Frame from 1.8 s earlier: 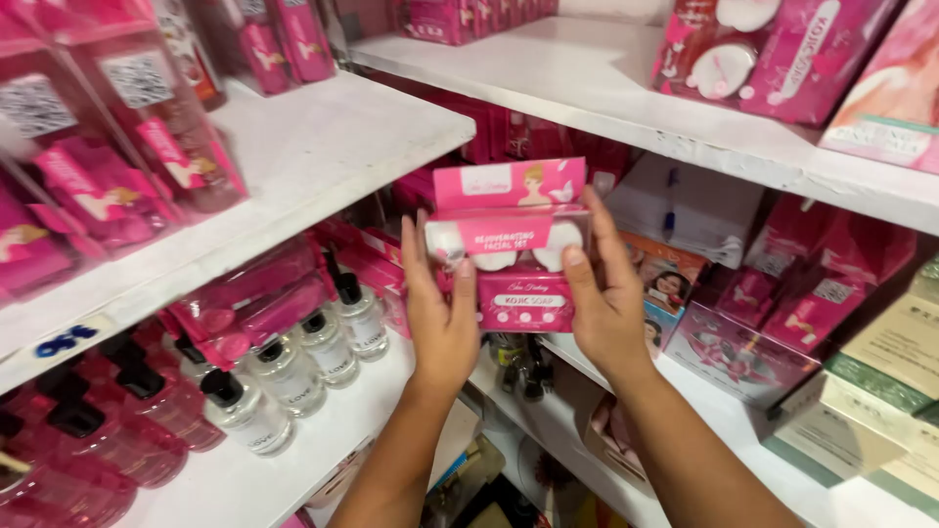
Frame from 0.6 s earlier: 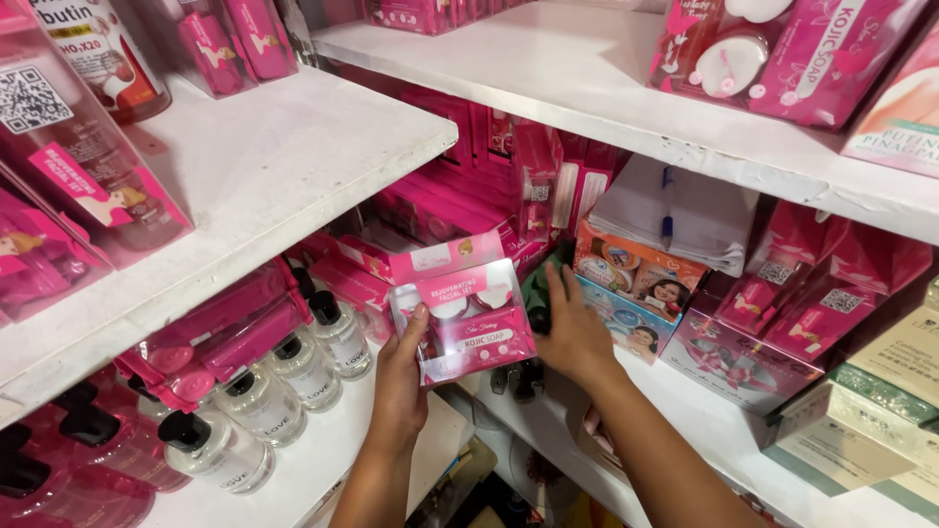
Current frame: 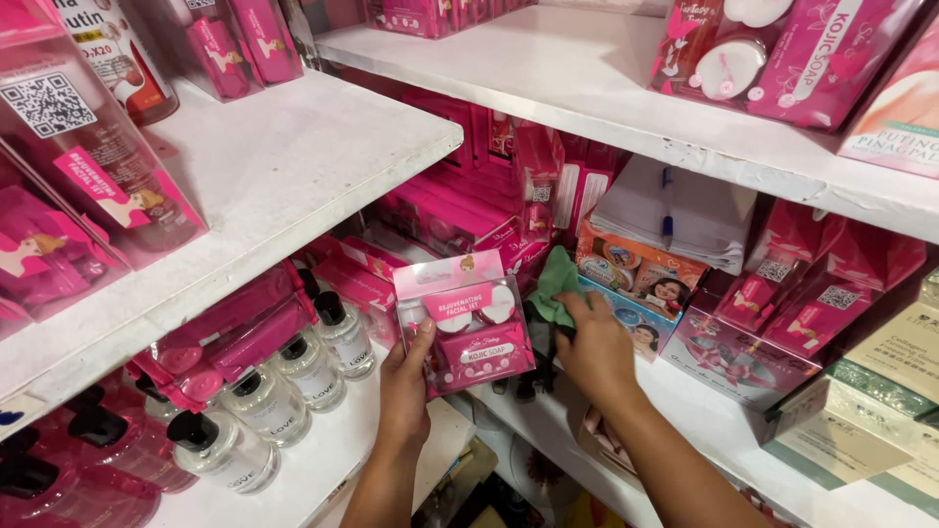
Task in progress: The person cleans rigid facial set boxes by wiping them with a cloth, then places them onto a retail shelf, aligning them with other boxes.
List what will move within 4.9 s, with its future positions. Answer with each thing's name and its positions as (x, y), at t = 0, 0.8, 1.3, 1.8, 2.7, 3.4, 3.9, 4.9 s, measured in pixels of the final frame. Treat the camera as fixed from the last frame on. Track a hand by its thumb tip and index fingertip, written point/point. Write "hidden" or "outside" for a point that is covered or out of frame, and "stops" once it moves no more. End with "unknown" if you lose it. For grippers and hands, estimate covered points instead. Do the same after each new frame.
pink facial set box: (465, 327) (468, 352) (456, 353) (445, 298) (461, 282) (480, 287) (493, 306) (451, 321)
green cloth with black trim: (555, 290) (499, 310) (489, 309) (553, 323) (528, 321) (542, 347) (551, 334) (505, 291)
left hand: (424, 325)/(437, 321) (475, 337)/(475, 341) (475, 342)/(468, 322) (408, 314)/(421, 303) (434, 304)/(458, 295) (427, 292)/(459, 294) (462, 312)/(469, 295) (395, 315)/(467, 301)
right hand: (560, 337)/(558, 296) (506, 365)/(495, 310) (486, 376)/(476, 297) (536, 357)/(566, 294) (497, 367)/(508, 326) (602, 314)/(553, 315) (540, 366)/(554, 297) (487, 318)/(505, 269)

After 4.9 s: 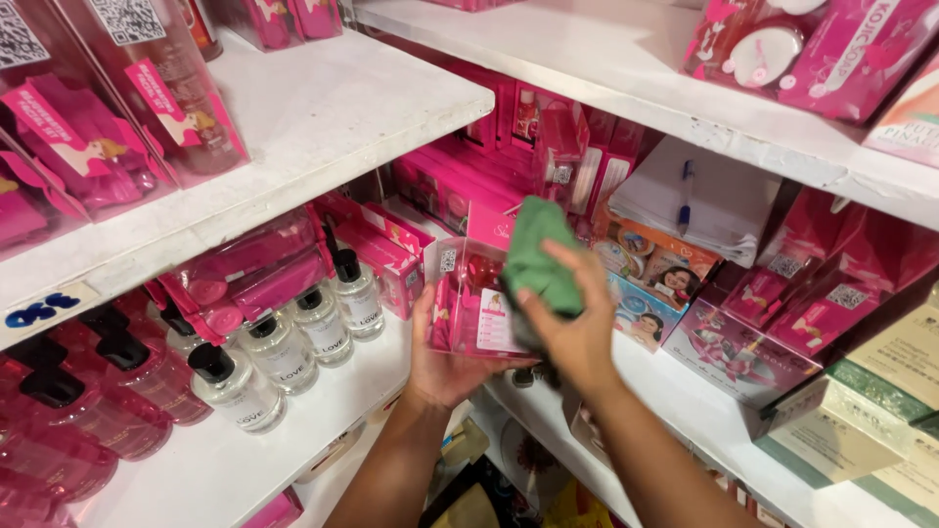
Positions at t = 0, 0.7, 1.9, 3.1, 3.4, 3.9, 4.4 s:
pink facial set box: (481, 293) (457, 265) (445, 267) (459, 268) (465, 262) (476, 259) (504, 275)
green cloth with black trim: (540, 267) (548, 287) (586, 259) (561, 263) (560, 264) (581, 274) (581, 274)
left hand: (427, 283)/(499, 276) (389, 272)/(465, 244) (377, 279)/(452, 239) (392, 271)/(463, 243) (404, 266)/(472, 243) (429, 266)/(468, 242) (481, 280)/(490, 238)
right hand: (518, 293)/(541, 245) (532, 322)/(551, 276) (565, 294)/(589, 256) (542, 317)/(532, 299) (539, 301)/(537, 289) (524, 285)/(518, 279) (545, 274)/(521, 260)

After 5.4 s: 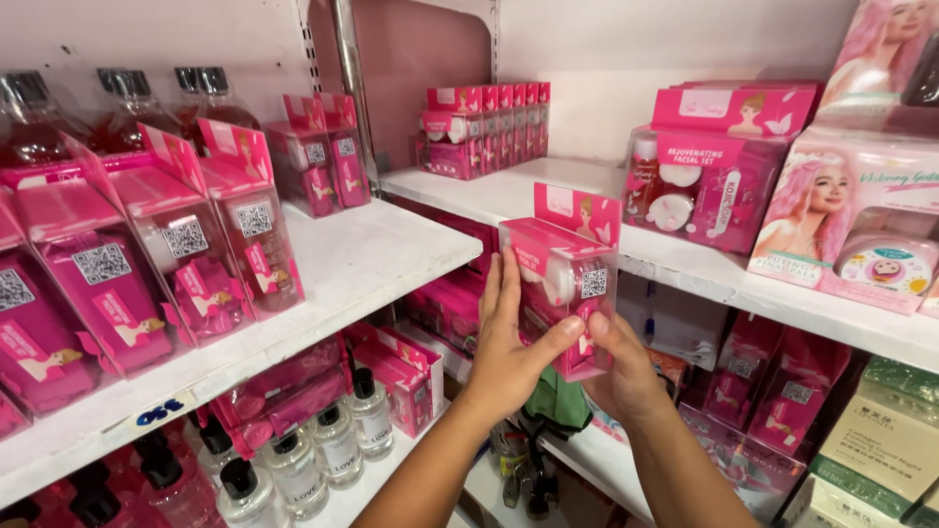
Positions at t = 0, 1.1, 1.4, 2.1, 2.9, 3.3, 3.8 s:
pink facial set box: (562, 282) (508, 148) (483, 142) (456, 127) (427, 141) stops
left hand: (577, 327)/(501, 248) (515, 155)/(473, 136) (512, 180)/(482, 114) (474, 167)/(452, 128) (437, 214)/(425, 165) (435, 218)/(414, 166) (424, 227)/(414, 174)
right hand: (598, 316)/(558, 287) (533, 151)/(512, 150) (523, 154)/(512, 155) (475, 161)/(493, 150) (436, 170)/(462, 166) (434, 177)/(454, 175) (433, 180)/(449, 178)

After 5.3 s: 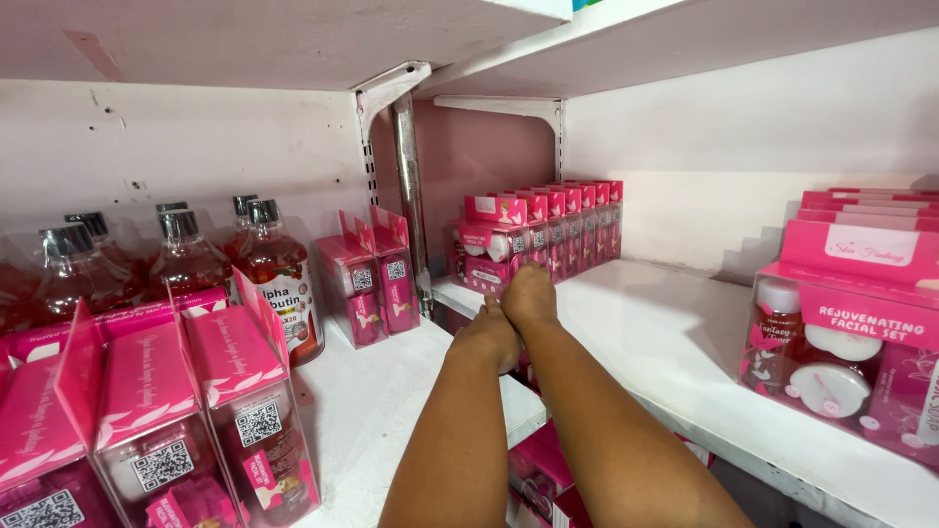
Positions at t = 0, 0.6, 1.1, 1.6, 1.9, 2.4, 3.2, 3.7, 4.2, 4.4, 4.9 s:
pink facial set box: (392, 274) (392, 274) (392, 274) (392, 274) (392, 274) (392, 274) (392, 274) (377, 266) (428, 314) (436, 319) (591, 422)
left hand: (499, 342)/(485, 290) (509, 335)/(476, 276) (511, 337)/(479, 282) (512, 340)/(481, 283) (513, 304)/(478, 264) (504, 315)/(462, 254) (385, 325)/(343, 280) (389, 333)/(335, 281) (403, 325)/(343, 273) (408, 326)/(356, 281) (493, 365)/(427, 315)
right hand: (507, 288)/(528, 272) (493, 279)/(511, 216) (506, 268)/(514, 225) (508, 266)/(516, 225) (513, 251)/(533, 215) (523, 290)/(549, 235) (392, 296)/(398, 247) (381, 296)/(388, 242) (428, 306)/(473, 267) (442, 327)/(467, 274) (633, 389)/(668, 326)

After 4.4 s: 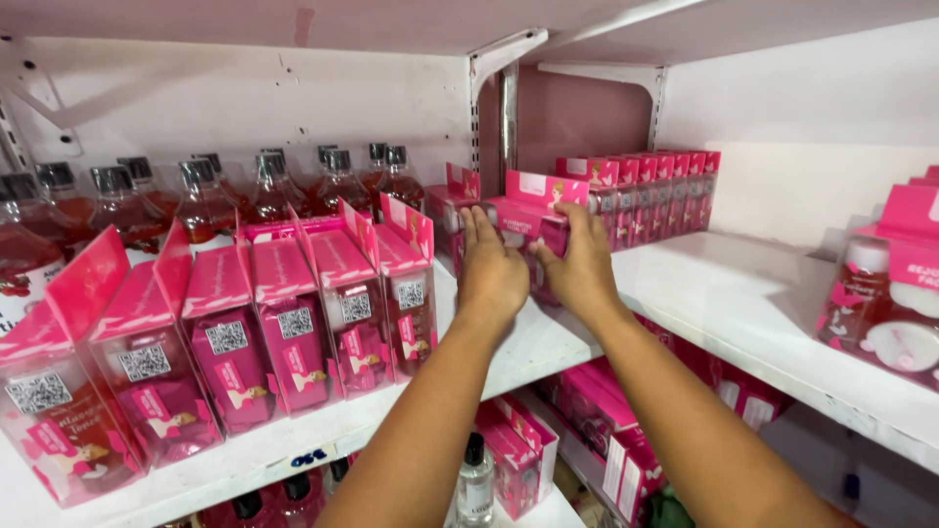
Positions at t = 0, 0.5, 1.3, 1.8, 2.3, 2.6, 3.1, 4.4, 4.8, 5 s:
green cloth with black trim: (703, 519) (703, 519) (703, 519) (703, 519) (703, 519) outside outside outside outside outside
pink facial set box: (536, 232) (656, 290) (737, 498) outside outside outside outside outside (638, 502) (617, 512)
left hand: (509, 242)/(470, 206) (580, 262)/(529, 227) (678, 464)/(656, 419) (636, 520)/(647, 508) outside/(603, 519) outside/(588, 522) (569, 525)/(579, 516) outside (595, 515)/(602, 515) (586, 498)/(594, 495)
right hand: (535, 247)/(561, 204) (693, 278)/(730, 235) (791, 494)/(819, 440) outside/(747, 497) outside/(716, 497) outside/(694, 520) outside outside/(650, 513) outside outside

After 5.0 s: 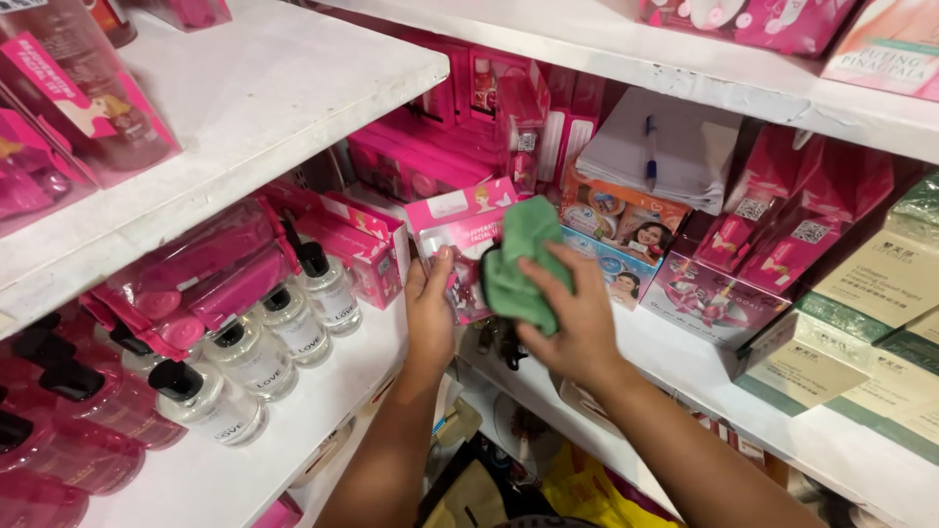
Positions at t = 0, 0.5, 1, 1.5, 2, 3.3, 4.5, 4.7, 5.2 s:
green cloth with black trim: (525, 267) (575, 254) (549, 317) (567, 284) (547, 283) (455, 264) (503, 279) (451, 325) (533, 257)
pink facial set box: (469, 252) (484, 273) (485, 243) (482, 246) (492, 264) (466, 306) (445, 276) (462, 267) (444, 268)
left hand: (441, 253)/(449, 248) (437, 265)/(451, 253) (426, 261)/(445, 243) (429, 268)/(446, 242) (435, 263)/(478, 248) (435, 289)/(487, 279) (383, 279)/(450, 251) (410, 289)/(448, 283) (383, 269)/(436, 239)
right hand: (523, 319)/(524, 260) (566, 277)/(581, 221) (560, 321)/(548, 305) (555, 295)/(539, 275) (504, 316)/(542, 265) (468, 318)/(449, 258) (510, 315)/(513, 267) (472, 373)/(448, 317) (532, 279)/(554, 234)

